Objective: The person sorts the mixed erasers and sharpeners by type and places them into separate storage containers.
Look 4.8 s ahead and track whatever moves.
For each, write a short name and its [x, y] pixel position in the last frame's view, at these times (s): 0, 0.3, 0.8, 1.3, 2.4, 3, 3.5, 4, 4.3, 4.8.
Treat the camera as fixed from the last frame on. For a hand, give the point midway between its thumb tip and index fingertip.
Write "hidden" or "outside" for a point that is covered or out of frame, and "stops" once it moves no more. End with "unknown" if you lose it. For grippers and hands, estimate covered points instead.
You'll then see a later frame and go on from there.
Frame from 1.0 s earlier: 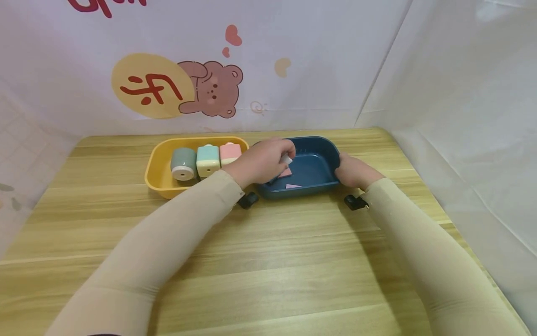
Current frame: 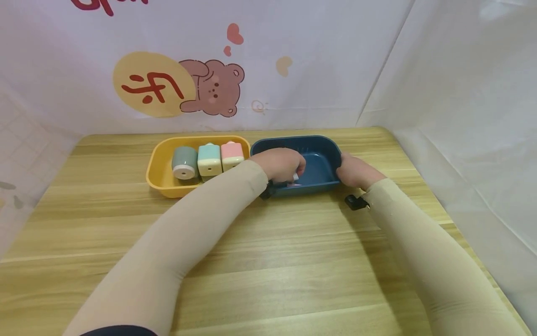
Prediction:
white rectangular eraser: [295, 176] [294, 181] [284, 183] stops
dark pink eraser: hidden hidden hidden [181, 205] hidden hidden hidden [208, 208] [233, 192] [283, 153]
left hand: [296, 179] [295, 180] [284, 149] [225, 159] [190, 211] [189, 208] [190, 215] [213, 213] [241, 197] [285, 160]

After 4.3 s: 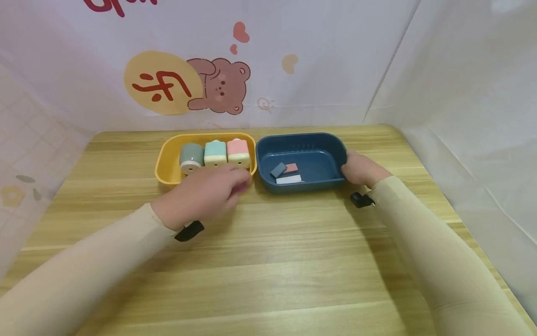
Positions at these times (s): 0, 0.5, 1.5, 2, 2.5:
dark pink eraser: [240, 188] [288, 149] [324, 139] [321, 155] hidden
left hand: [247, 192] [290, 156] [327, 143] [324, 158] unknown

